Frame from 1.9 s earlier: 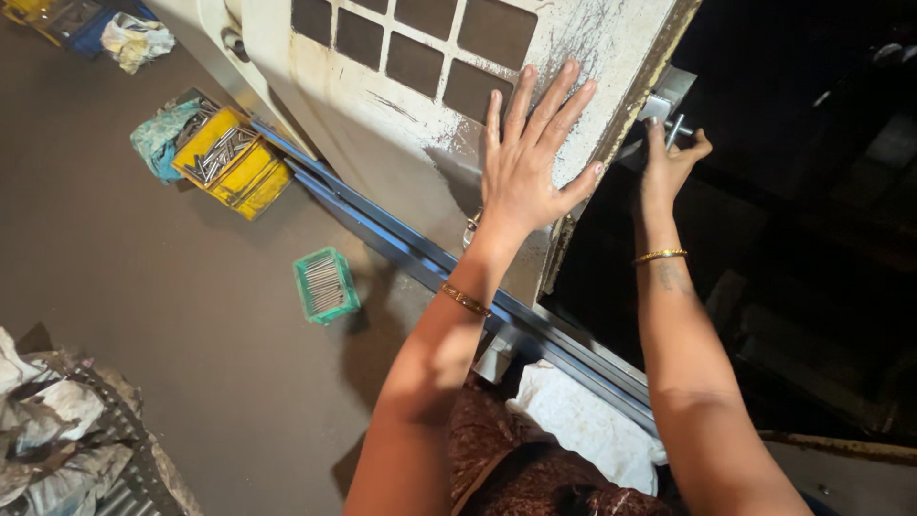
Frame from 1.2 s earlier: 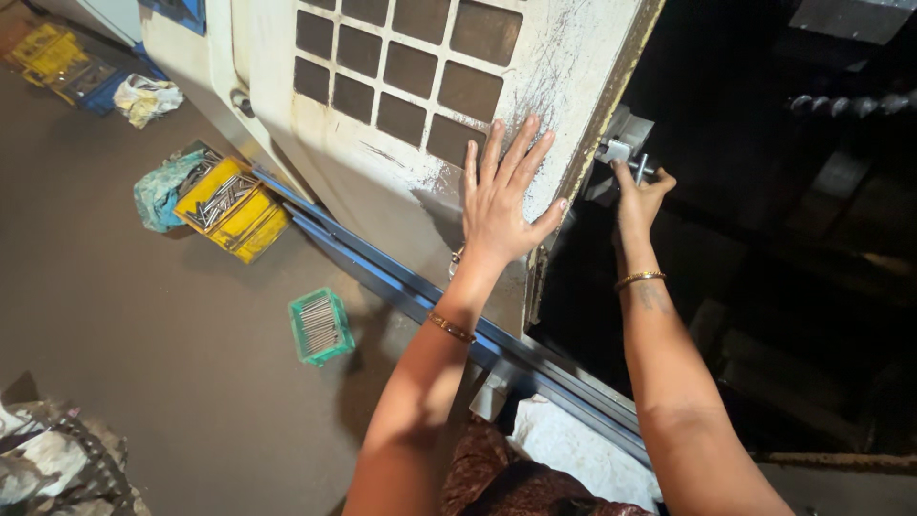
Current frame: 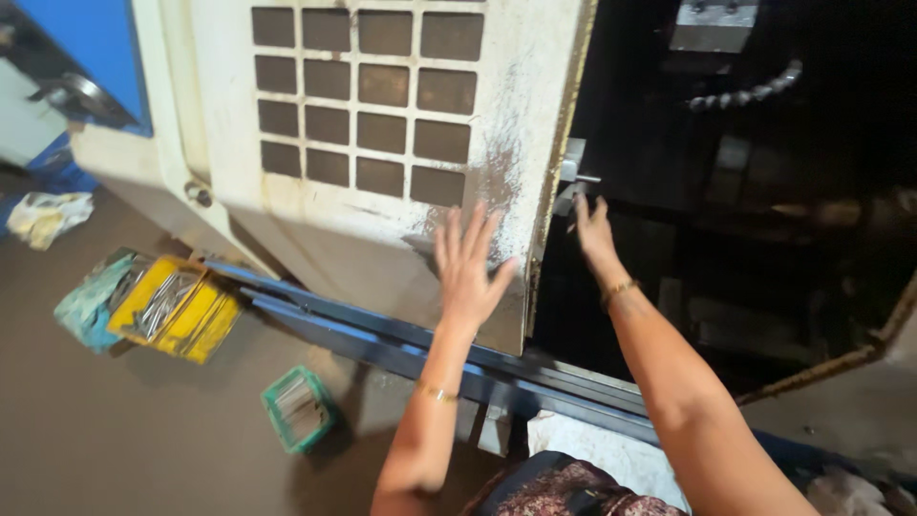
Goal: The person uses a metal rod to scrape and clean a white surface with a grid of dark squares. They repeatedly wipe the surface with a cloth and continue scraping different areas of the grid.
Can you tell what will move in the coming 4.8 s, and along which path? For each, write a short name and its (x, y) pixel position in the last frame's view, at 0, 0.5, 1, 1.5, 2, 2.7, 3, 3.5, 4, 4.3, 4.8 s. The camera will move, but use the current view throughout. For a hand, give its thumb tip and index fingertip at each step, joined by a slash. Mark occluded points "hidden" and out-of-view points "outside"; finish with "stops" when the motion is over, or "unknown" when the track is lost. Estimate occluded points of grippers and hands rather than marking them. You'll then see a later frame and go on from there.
white sliding machine door with grid window: (354, 103) (354, 88) (358, 96) (408, 91) (498, 97) (561, 96) (552, 101) stops
shiny steel rod: (662, 231) (795, 308) outside outside (781, 437) outside (882, 480) (725, 453) (764, 502) (798, 512) outside
left hand: (512, 258)/(492, 212) (473, 306)/(465, 289) (474, 298)/(470, 299) (524, 315)/(514, 310) (610, 331)/(602, 322) (674, 354)/(667, 337) (659, 408)/(631, 360) (729, 477)/(736, 441) outside/(793, 503) (798, 515)/(792, 502) (865, 388)/(859, 374)
right hand: (566, 187)/(597, 181) (778, 319)/(778, 297) outside outside (767, 453)/(763, 433) outside outside/(868, 490) (729, 477)/(720, 455) (742, 498)/(733, 473) (747, 497)/(738, 475) outside/(830, 498)

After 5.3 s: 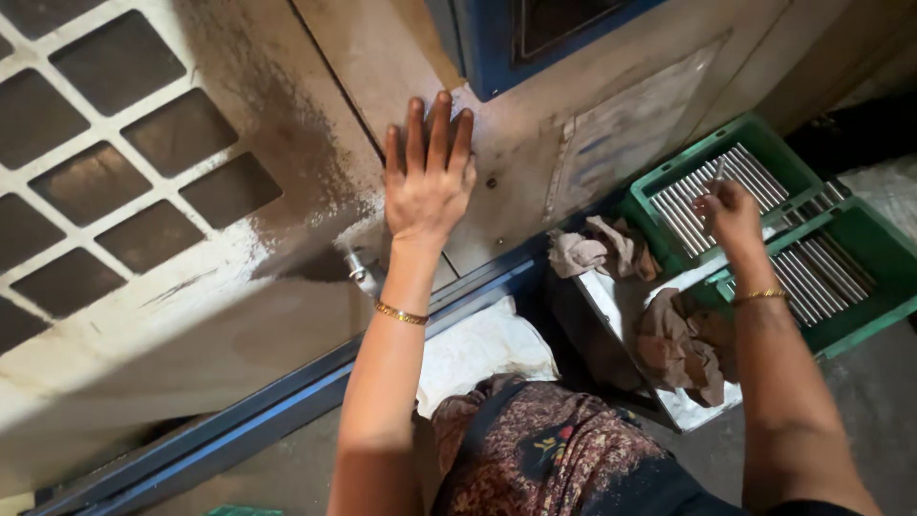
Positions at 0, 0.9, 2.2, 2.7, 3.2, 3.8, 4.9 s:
shiny steel rod: (715, 183) (737, 179) hidden hidden hidden hidden hidden
light beige rag: (595, 252) (595, 252) (595, 252) (585, 251) (616, 249) (557, 291) (604, 258)
left hand: (464, 154)/(463, 110) (456, 162)/(454, 119) (453, 163)/(450, 122) (451, 160)/(452, 115) (546, 265)/(532, 227) (560, 264)/(567, 253) (571, 316)/(564, 289)
right hand: (701, 190)/(699, 176) (733, 183)/(744, 151) (748, 184)/(754, 172) (591, 232)/(612, 208) (660, 230)/(639, 225) (539, 286)/(540, 292) (604, 243)/(604, 241)

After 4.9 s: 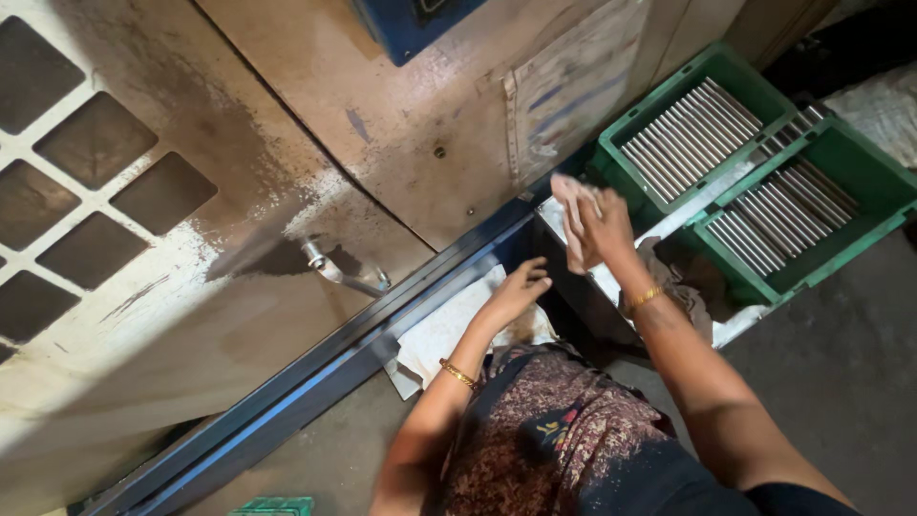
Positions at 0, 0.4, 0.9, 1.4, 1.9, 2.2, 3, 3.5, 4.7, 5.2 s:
shiny steel rod: hidden hidden hidden (746, 225) (774, 227) (763, 274) (581, 229) (643, 248) (709, 222) (645, 262)
dark brown rag: (679, 287) (679, 287) (679, 287) (679, 287) (677, 290) (690, 305) (610, 241) (587, 225) (630, 294) (617, 278)
left hand: (550, 278)/(542, 252) (572, 287)/(574, 265) (596, 304)/(600, 286) (624, 330)/(625, 313) (671, 338)/(673, 319) (668, 287)/(671, 277) (600, 230)/(606, 220) (570, 204)/(580, 200) (633, 285)/(641, 278) (612, 250)/(615, 230)
right hand: (571, 201)/(572, 198) (659, 195)/(662, 182) (762, 236)/(773, 228) (755, 237)/(759, 235) (780, 235)/(787, 242) (773, 303)/(751, 305) (596, 262)/(594, 260) (654, 287)/(643, 300) (727, 239)/(725, 235) (659, 275)/(648, 263)

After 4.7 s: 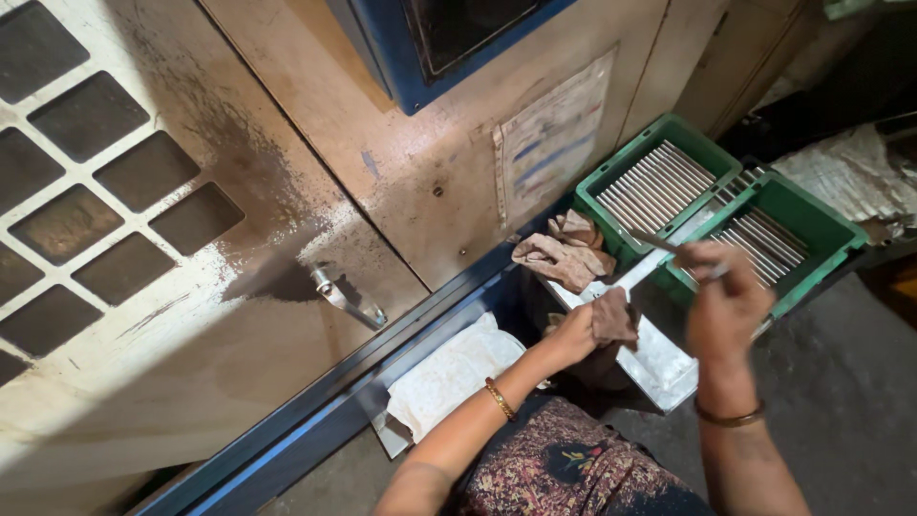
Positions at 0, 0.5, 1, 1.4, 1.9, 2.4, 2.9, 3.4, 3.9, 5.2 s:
shiny steel rod: (673, 251) (624, 293) (705, 271) hidden hidden hidden (459, 290) (335, 311) (258, 357) (296, 168)
dark brown rag: (612, 318) (599, 303) (618, 323) (626, 317) (637, 298) (606, 353) (606, 353) hidden hidden hidden
left hand: (616, 319)/(623, 313) (594, 288)/(597, 270) (617, 321)/(622, 312) (613, 314)/(618, 289) (584, 338)/(596, 312) (553, 343)/(558, 311) (464, 345)/(445, 300) (346, 390)/(347, 367) (298, 427)/(294, 401) (173, 203)/(121, 157)
right hand: (690, 265)/(688, 261) (638, 304)/(627, 293) (747, 252)/(729, 254) (651, 299)/(620, 297) (645, 293)/(656, 277) (600, 283)/(603, 251) (463, 265)/(461, 228) (337, 287)/(321, 248) (266, 349)/(216, 324) (253, 162)/(263, 131)

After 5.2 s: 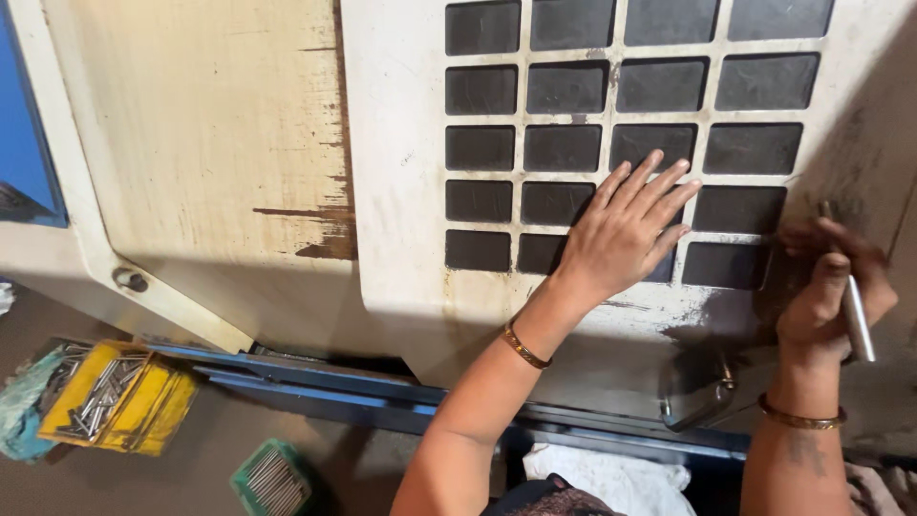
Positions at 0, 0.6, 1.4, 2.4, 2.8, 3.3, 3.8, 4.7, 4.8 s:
shiny steel rod: (848, 287) (845, 288) (733, 272) (750, 246) (750, 248) (754, 232) (703, 229) (751, 219) (752, 220)
left hand: (687, 231)/(696, 179) (694, 240)/(703, 190) (658, 240)/(687, 202) (665, 230)/(676, 206) (669, 232)/(676, 208) (674, 233)/(683, 204) (667, 215)/(657, 161) (671, 220)/(648, 199) (674, 225)/(650, 206)
right hand: (832, 261)/(818, 230) (827, 260)/(811, 234) (698, 256)/(702, 242) (840, 282)/(772, 226) (879, 290)/(771, 259) (882, 251)/(796, 248) (791, 274)/(740, 230) (828, 276)/(789, 214) (804, 255)/(787, 209)

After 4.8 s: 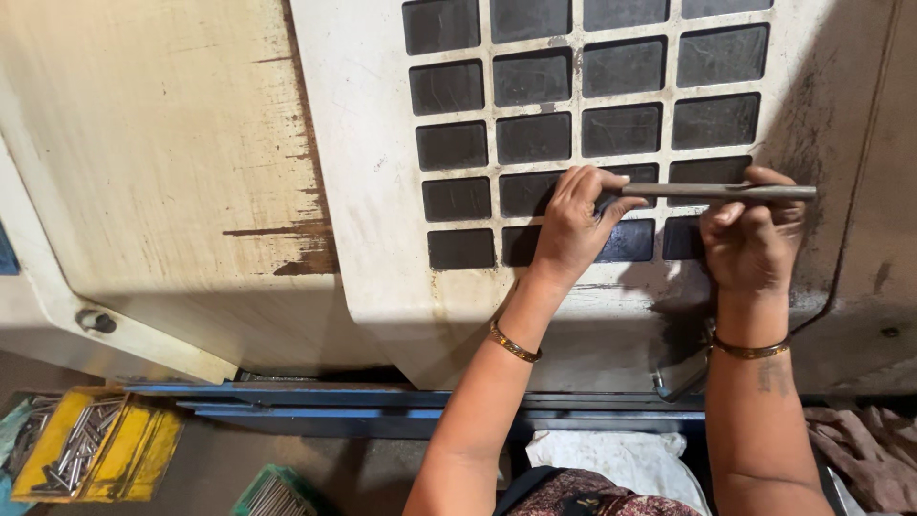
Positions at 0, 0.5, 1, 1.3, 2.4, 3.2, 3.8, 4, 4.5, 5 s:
shiny steel rod: (716, 191) (717, 220) (701, 230) (705, 231) (705, 222) (677, 196) (613, 251) (673, 252) (829, 227) (836, 242)
left hand: (644, 203)/(620, 187) (641, 203)/(635, 183) (636, 196)/(635, 175) (638, 197)/(634, 182) (639, 203)/(641, 170) (601, 180)/(617, 157) (606, 179)/(617, 163) stops
right hand: (767, 218)/(748, 177) (698, 221)/(682, 194) (671, 230)/(671, 191) (677, 228)/(672, 193) (682, 215)/(668, 191) (783, 224)/(710, 192) (633, 302)/(597, 254) (656, 286)/(642, 265) (795, 204)/(801, 189) (803, 226)/(801, 192)

